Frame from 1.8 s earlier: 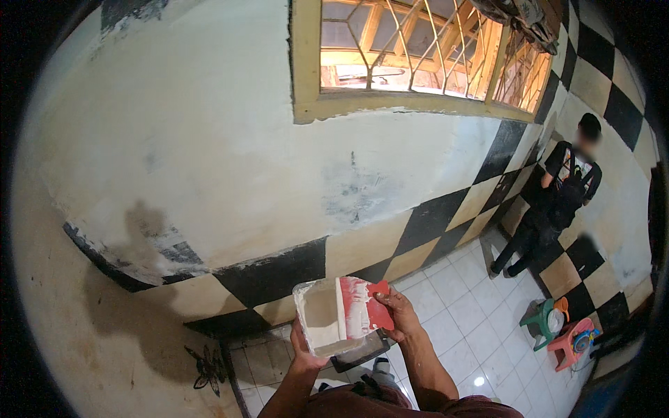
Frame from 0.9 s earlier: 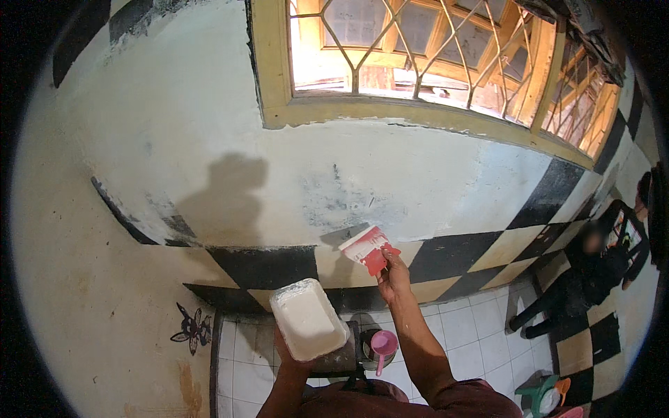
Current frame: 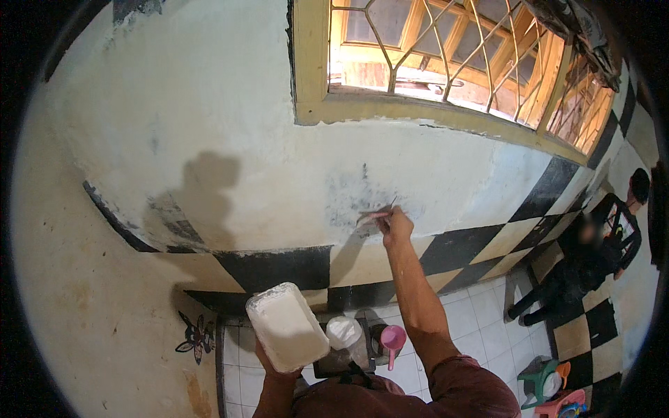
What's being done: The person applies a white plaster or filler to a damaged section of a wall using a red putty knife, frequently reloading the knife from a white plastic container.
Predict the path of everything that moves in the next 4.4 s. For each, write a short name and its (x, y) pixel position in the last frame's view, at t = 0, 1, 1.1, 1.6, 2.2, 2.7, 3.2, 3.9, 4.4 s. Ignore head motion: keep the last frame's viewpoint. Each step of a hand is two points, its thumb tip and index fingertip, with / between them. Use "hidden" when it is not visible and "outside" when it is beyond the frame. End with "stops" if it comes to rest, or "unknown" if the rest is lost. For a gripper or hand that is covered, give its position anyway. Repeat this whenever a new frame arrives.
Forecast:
red putty knife: (376, 216) (368, 245) (364, 255) (391, 244) (333, 245) (362, 264) (348, 233) (361, 239) (389, 241)
white plastic plaster container: (287, 327) (283, 326) (283, 327) (283, 327) (267, 336) (281, 332) (282, 332) (277, 331) (283, 333)
left hand: (255, 333)/(276, 310) (251, 330)/(273, 309) (252, 330)/(274, 310) (249, 333)/(271, 311) (232, 344)/(260, 321) (246, 335)/(270, 314) (249, 333)/(270, 314) (243, 332)/(269, 315) (249, 337)/(277, 317)
right hand: (394, 207)/(391, 210) (384, 248)/(382, 245) (380, 254)/(377, 252) (388, 250)/(389, 256) (321, 263)/(326, 262) (353, 283)/(353, 277) (331, 249)/(332, 246) (348, 259)/(348, 255) (379, 266)/(378, 261)

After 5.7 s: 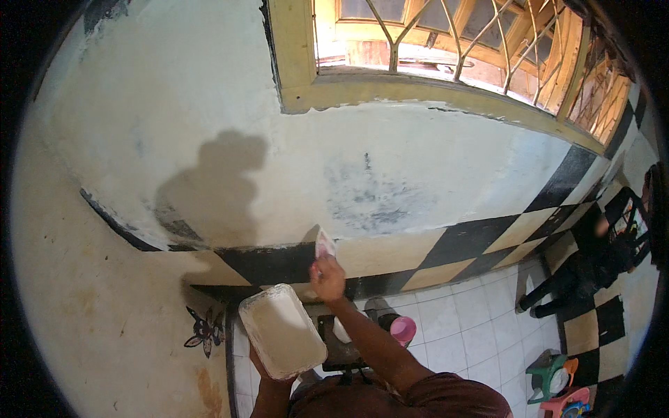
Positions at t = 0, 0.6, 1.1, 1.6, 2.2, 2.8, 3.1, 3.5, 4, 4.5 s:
red putty knife: (324, 247) (384, 251) (401, 236) (454, 229) (324, 245) (323, 240) (362, 268) (357, 320) (360, 318) (377, 303)
white plastic plaster container: (282, 331) (293, 330) (301, 329) (304, 332) (278, 338) (284, 336) (297, 330) (331, 326) (343, 324) (348, 311)
left hand: (247, 337)/(273, 315) (260, 333)/(285, 311) (266, 334)/(294, 312) (271, 332)/(295, 313) (247, 340)/(265, 320) (250, 339)/(269, 320) (264, 331)/(284, 313) (299, 320)/(323, 305) (316, 316)/(339, 304) (317, 303)/(338, 292)
right hand: (315, 264)/(318, 263) (374, 273)/(374, 267) (394, 253)/(394, 248) (440, 242)/(443, 244) (313, 268)/(316, 266) (313, 258)/(316, 256) (367, 277)/(371, 283) (361, 308)/(363, 308) (367, 308)/(367, 308) (393, 291)/(386, 292)

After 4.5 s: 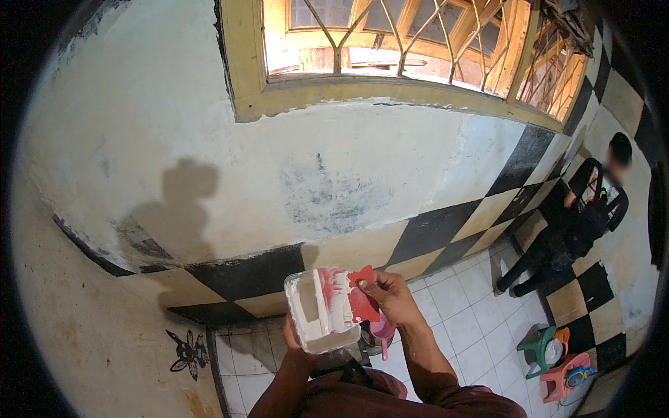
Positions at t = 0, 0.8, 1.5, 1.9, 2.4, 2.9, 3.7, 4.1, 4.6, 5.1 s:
red putty knife: (347, 298) (350, 298) (356, 294) (360, 254) (359, 211) (381, 231) (439, 197) (346, 212) (335, 225) (358, 249)
white plastic plaster container: (321, 311) (322, 309) (323, 305) (307, 296) (285, 318) (275, 331) (278, 331) (258, 346) (239, 353) (253, 352)
left hand: (289, 307)/(308, 294) (289, 306)/(310, 290) (291, 303)/(312, 287) (280, 304)/(295, 285) (251, 324)/(273, 302) (243, 341)/(264, 316) (246, 341)/(266, 315) (224, 352)/(242, 328) (206, 359)/(224, 334) (226, 360)/(245, 339)
right hand: (360, 284)/(354, 286) (362, 285)/(358, 288) (372, 282)/(366, 281) (379, 250)/(370, 245) (378, 196)/(375, 200) (396, 222)/(390, 220) (434, 207)/(438, 210) (331, 227)/(338, 224) (318, 246)/(321, 242) (353, 271)/(351, 264)

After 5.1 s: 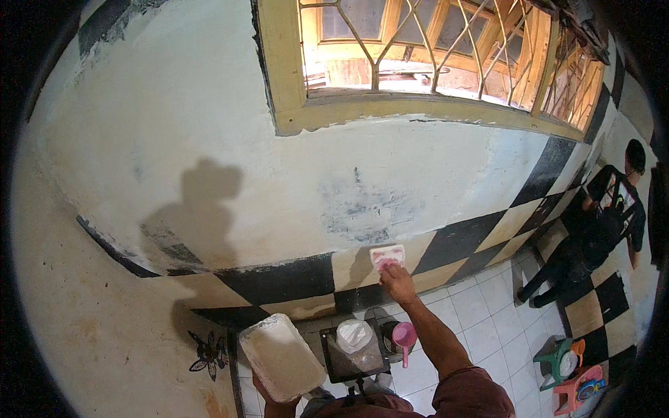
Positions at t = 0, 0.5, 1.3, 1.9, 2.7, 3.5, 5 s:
red putty knife: (388, 258) (388, 221) (371, 247) (406, 235) (339, 227) (362, 252) (291, 247)
white plastic plaster container: (282, 357) (280, 363) (275, 360) (295, 355) (293, 354) (294, 350) (269, 361)
left hand: (254, 364)/(274, 344) (248, 367)/(266, 346) (245, 364)/(263, 343) (261, 362)/(280, 339) (259, 363)/(276, 339) (260, 356)/(279, 335) (240, 365)/(258, 345)
right hand: (382, 280)/(381, 274) (369, 232)/(370, 233) (370, 269)/(366, 262) (398, 257)/(397, 253) (320, 248)/(319, 244) (360, 276)/(358, 271) (292, 267)/(295, 263)

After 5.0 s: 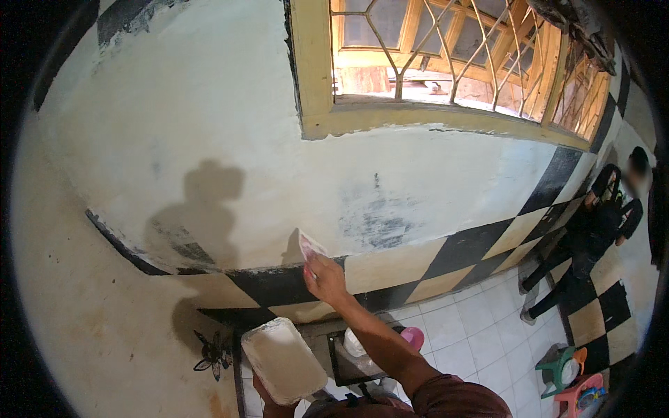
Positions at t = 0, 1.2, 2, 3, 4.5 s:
red putty knife: (310, 249) (396, 225) (357, 237) (411, 254) (333, 252)
white plastic plaster container: (283, 361) (309, 356) (306, 354) (326, 356) (302, 352)
left hand: (254, 364)/(273, 345) (275, 358)/(294, 337) (271, 354)/(293, 334) (293, 360)/(311, 339) (269, 357)/(288, 337)
right hand: (310, 269)/(314, 265) (381, 242)/(380, 241) (344, 258)/(349, 256) (410, 273)/(410, 272) (330, 276)/(333, 274)

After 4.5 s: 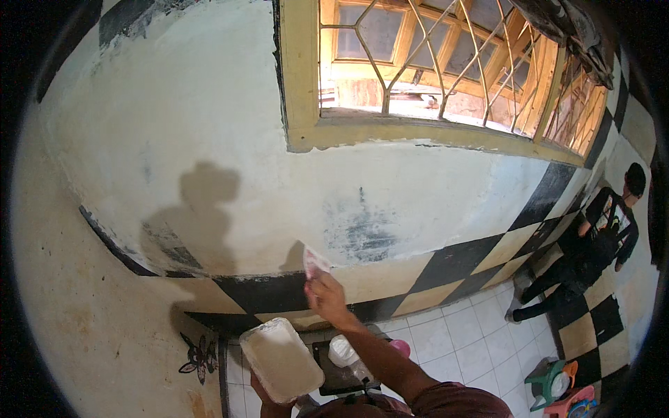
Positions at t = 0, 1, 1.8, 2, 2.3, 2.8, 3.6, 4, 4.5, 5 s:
red putty knife: (315, 263) (449, 245) (373, 265) (444, 251) (360, 254) (434, 246) (350, 269) (365, 275) (390, 264) (458, 257)
white plastic plaster container: (281, 361) (282, 371) (272, 372) (274, 372) (273, 371) (284, 362) (281, 364) (288, 369) (302, 365) (326, 354)
left hand: (249, 364)/(268, 345) (248, 375)/(266, 356) (238, 375)/(257, 355) (240, 380)/(258, 358) (267, 390)/(259, 362) (252, 364)/(271, 348) (251, 365)/(271, 349) (258, 368)/(276, 352) (267, 367)/(285, 351) (292, 358)/(311, 340)
right hand: (311, 286)/(314, 285) (438, 253)/(440, 252) (367, 286)/(369, 288) (429, 260)/(431, 261) (349, 271)/(350, 268) (426, 257)/(428, 259) (340, 292)/(343, 290) (364, 293)/(363, 287) (383, 284)/(382, 279) (447, 274)/(449, 271)

